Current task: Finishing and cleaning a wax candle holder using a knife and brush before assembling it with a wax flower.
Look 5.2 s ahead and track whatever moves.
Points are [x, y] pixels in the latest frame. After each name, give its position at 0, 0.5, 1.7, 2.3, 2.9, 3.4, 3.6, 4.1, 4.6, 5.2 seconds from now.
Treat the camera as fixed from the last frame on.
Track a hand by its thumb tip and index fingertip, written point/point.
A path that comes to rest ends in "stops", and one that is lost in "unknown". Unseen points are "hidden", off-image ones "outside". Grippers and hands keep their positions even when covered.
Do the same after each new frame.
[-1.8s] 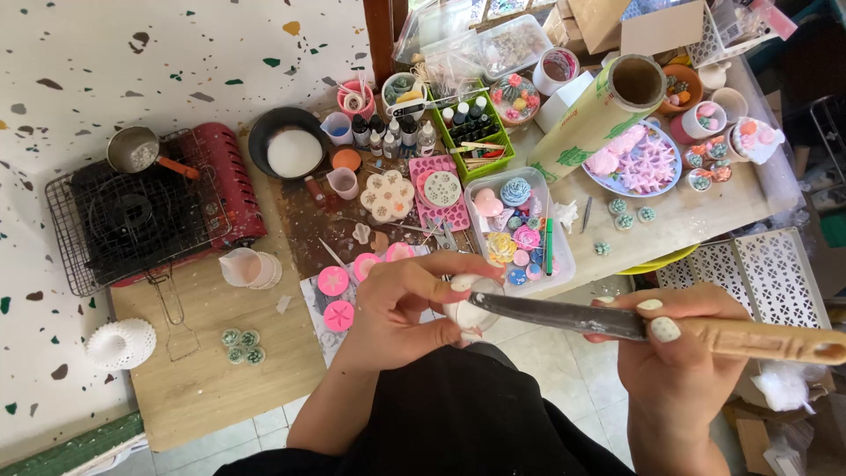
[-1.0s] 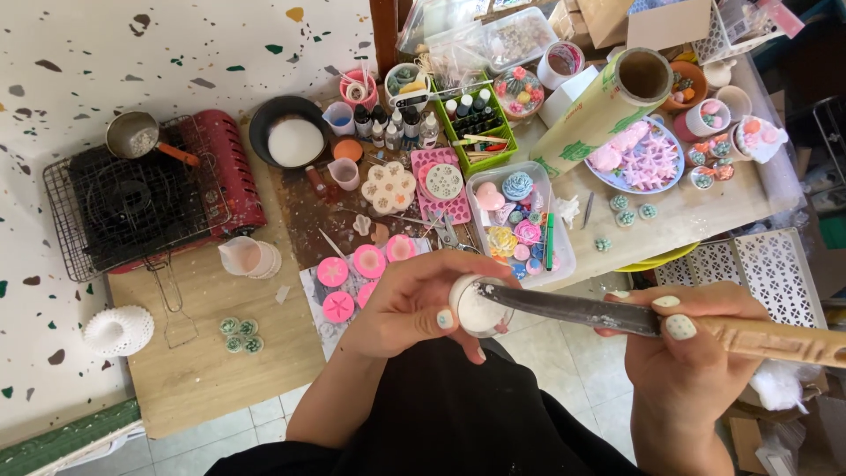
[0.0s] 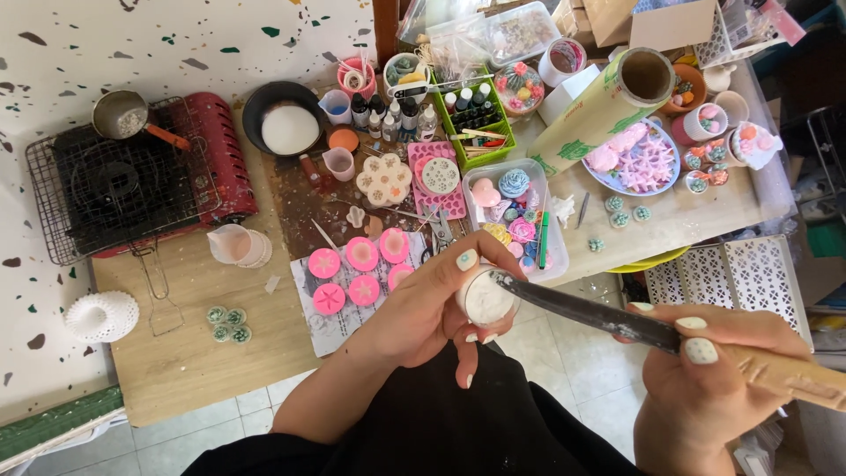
small glass candle holder with white wax: [486, 297] [494, 316] [497, 301] [505, 288] [504, 300] [504, 304] [511, 299] [507, 306] [506, 305] [508, 312]
knife with wooden handle: [677, 340] [669, 337] [672, 319] [687, 327] [681, 323] [687, 339] [698, 356] [688, 342] [698, 354] [681, 341]
left hand: [467, 246]/[512, 275] [494, 257]/[526, 315] [479, 255]/[518, 326] [473, 269]/[522, 266] [478, 264]/[526, 273] [472, 265]/[526, 291] [476, 274]/[527, 287] [470, 272]/[529, 293] [465, 281]/[528, 298] [471, 280]/[535, 310]
right hand: [701, 341]/[699, 340] [691, 335]/[687, 318] [693, 314]/[683, 316] [715, 321]/[709, 317] [700, 319]/[691, 316] [713, 331]/[703, 328] [724, 359]/[719, 350] [715, 339]/[704, 337] [725, 350]/[716, 345] [699, 339]/[688, 335]

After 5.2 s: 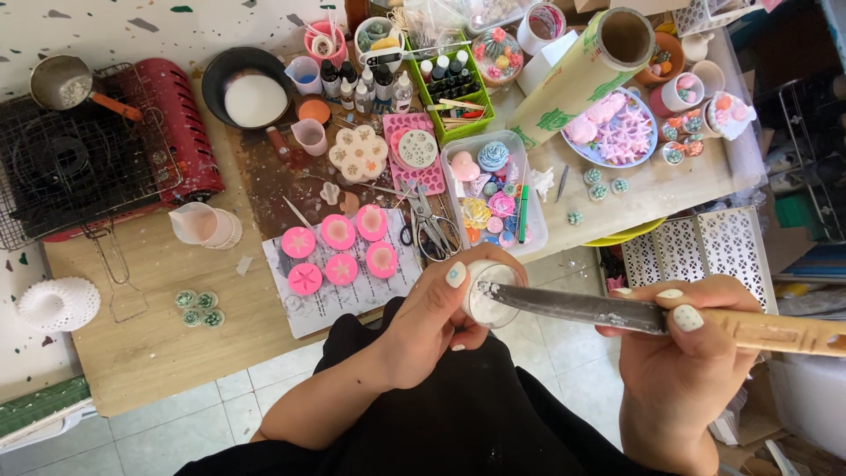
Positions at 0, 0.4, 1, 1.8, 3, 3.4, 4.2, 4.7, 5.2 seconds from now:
small glass candle holder with white wax: [490, 294] [490, 291] [486, 293] [496, 286] [503, 300] [509, 308] [505, 339] [499, 360] [479, 290]
knife with wooden handle: [665, 319] [673, 325] [683, 329] [663, 317] [686, 325] [695, 325] [685, 318] [673, 320] [674, 305]
left hand: [450, 261]/[518, 290] [448, 269]/[514, 287] [442, 275]/[512, 284] [454, 248]/[520, 281] [498, 245]/[504, 322] [510, 249]/[501, 340] [539, 299]/[475, 361] [531, 337]/[468, 371] [478, 253]/[491, 316]
right hand: [683, 316]/[672, 312] [693, 325]/[685, 315] [713, 324]/[706, 316] [682, 317]/[670, 309] [717, 319]/[704, 310] [721, 327]/[709, 330] [701, 306]/[699, 298] [675, 318]/[668, 299] [689, 295]/[682, 277]

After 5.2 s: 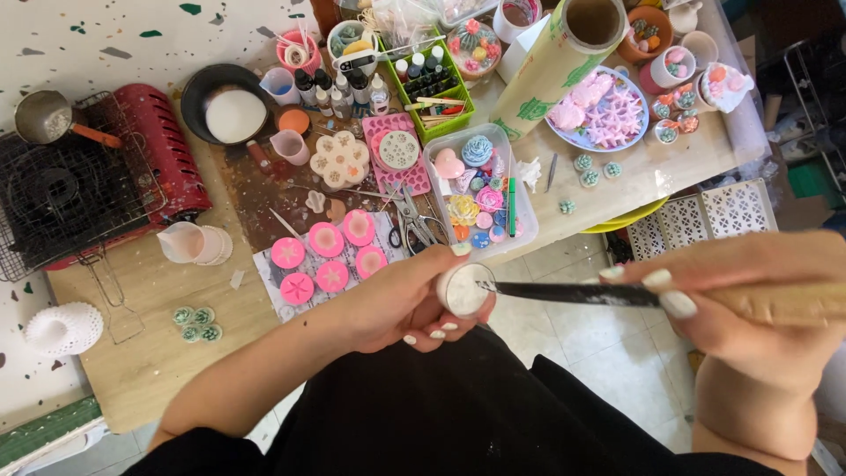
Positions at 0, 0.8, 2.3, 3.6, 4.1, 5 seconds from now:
small glass candle holder with white wax: [467, 291] [342, 222] [86, 107] [168, 146] [336, 247] [411, 274]
knife with wooden handle: [661, 297] [504, 232] [540, 184] [549, 196] [605, 333] [635, 348]
left hand: [463, 253]/[479, 316] [310, 215]/[356, 220] [106, 123]/[71, 115] [111, 157]/[183, 113] [293, 281]/[353, 201] [398, 316]/[417, 226]
right hand: [676, 286]/[667, 268] [508, 251]/[506, 240] [571, 178]/[574, 177] [574, 200]/[559, 193] [642, 343]/[626, 312] [662, 353]/[642, 332]

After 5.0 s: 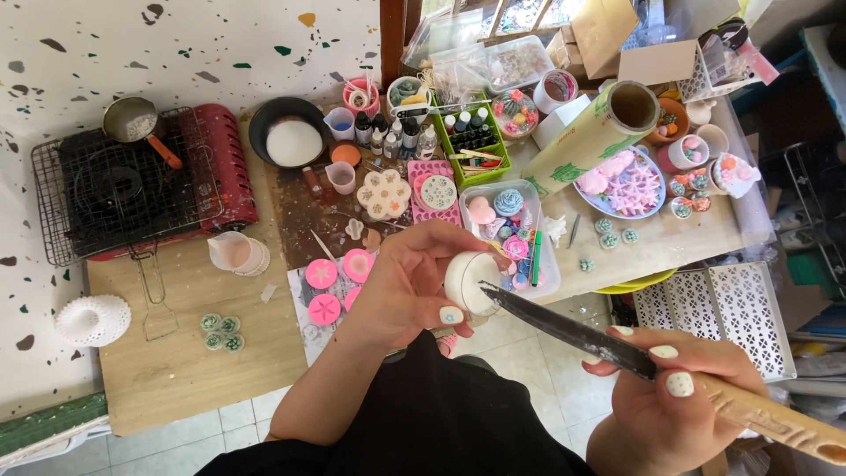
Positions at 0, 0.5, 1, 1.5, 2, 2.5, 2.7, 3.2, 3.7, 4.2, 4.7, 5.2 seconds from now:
small glass candle holder with white wax: [473, 283] [459, 241] [475, 266] [484, 286] [491, 282] [487, 272] [490, 280] [494, 290] [499, 296] stops
knife with wooden handle: [657, 369] [711, 339] [711, 351] [694, 348] [705, 335] [699, 315] [705, 309] [707, 302] [690, 292] [695, 292] [693, 302] [687, 306]
left hand: [463, 315]/[478, 245] [421, 234]/[475, 224] [443, 257]/[500, 242] [459, 282]/[507, 262] [462, 272]/[511, 261] [456, 263]/[507, 255] [457, 267]/[512, 266] [457, 260]/[506, 279] [461, 259]/[511, 288] [458, 263]/[507, 290] [460, 264]/[508, 296] [462, 286]/[518, 282]
right hand: [682, 373]/[663, 356] [736, 349]/[721, 342] [756, 350]/[726, 341] [742, 336]/[700, 324] [751, 319]/[705, 315] [740, 301]/[700, 307] [749, 296]/[713, 311] [760, 285]/[710, 298] [720, 266]/[691, 281] [730, 265]/[699, 281] [719, 283]/[684, 296] [716, 284]/[677, 296]

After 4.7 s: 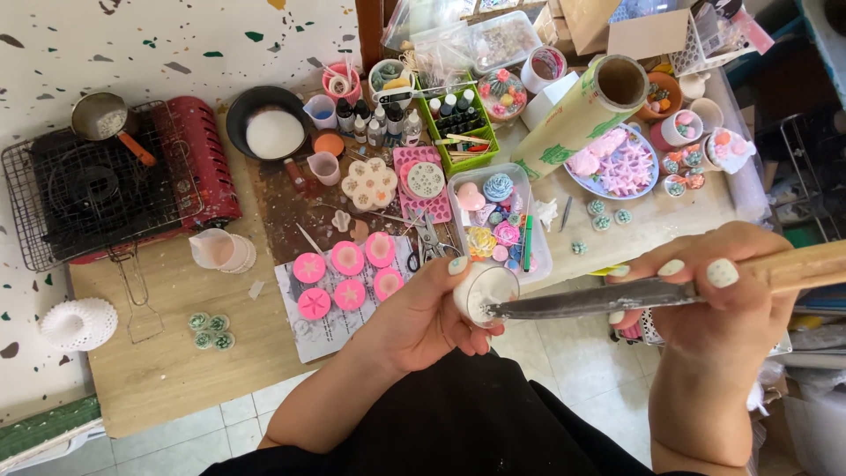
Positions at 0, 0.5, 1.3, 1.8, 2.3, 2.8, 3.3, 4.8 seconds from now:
small glass candle holder with white wax: [486, 294] [490, 294] [487, 305] [489, 311] [488, 307] [486, 287] [495, 290] [501, 296]
knife with wooden handle: [690, 288] [685, 293] [686, 303] [678, 307] [685, 307] [745, 315] [697, 296] [701, 340]
left hand: [451, 256]/[501, 287] [452, 280]/[511, 273] [472, 343]/[487, 268] [473, 351]/[473, 279] [469, 345]/[471, 280] [468, 317]/[491, 254] [478, 312]/[492, 256] [484, 313]/[508, 254]
right hand: [718, 269]/[681, 282] [714, 269]/[674, 282] [726, 273]/[687, 301] [712, 275]/[674, 295] [725, 276]/[689, 303] [808, 284]/[755, 306] [738, 277]/[701, 289] [754, 319]/[718, 315]

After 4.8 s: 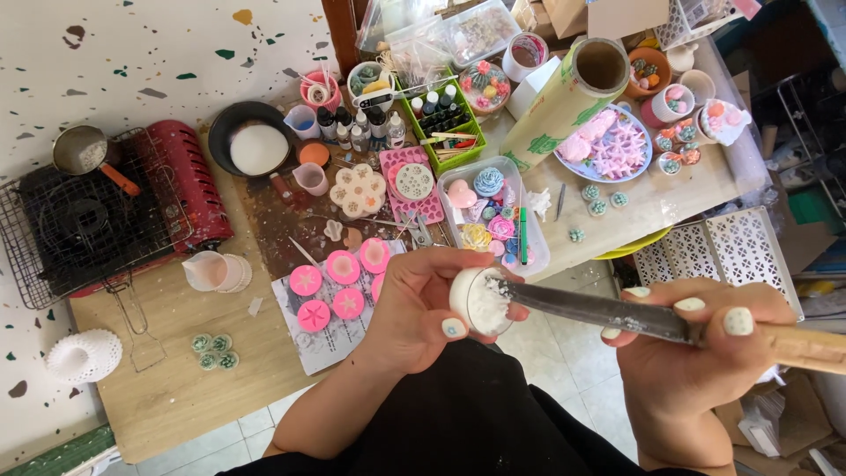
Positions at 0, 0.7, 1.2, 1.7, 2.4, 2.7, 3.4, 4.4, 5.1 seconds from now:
small glass candle holder with white wax: [481, 300] [485, 296] [487, 298] [484, 306] [492, 294] [488, 300] [493, 320] [496, 317] [502, 316]
knife with wooden handle: [691, 329] [695, 325] [684, 317] [670, 303] [699, 326] [691, 322] [678, 312] [689, 317] [699, 324]
left hand: [462, 321]/[487, 255] [464, 324]/[484, 257] [464, 316]/[494, 255] [449, 299]/[507, 274] [464, 303]/[507, 258] [467, 322]/[499, 262] [462, 319]/[516, 287] [466, 325]/[514, 281] [478, 328]/[518, 278]
right hand: [743, 304]/[708, 301] [755, 299]/[719, 299] [732, 293]/[697, 304] [706, 282]/[674, 296] [743, 305]/[712, 316] [735, 295]/[696, 310] [710, 281]/[672, 303] [723, 294]/[692, 309] [750, 296]/[714, 300]

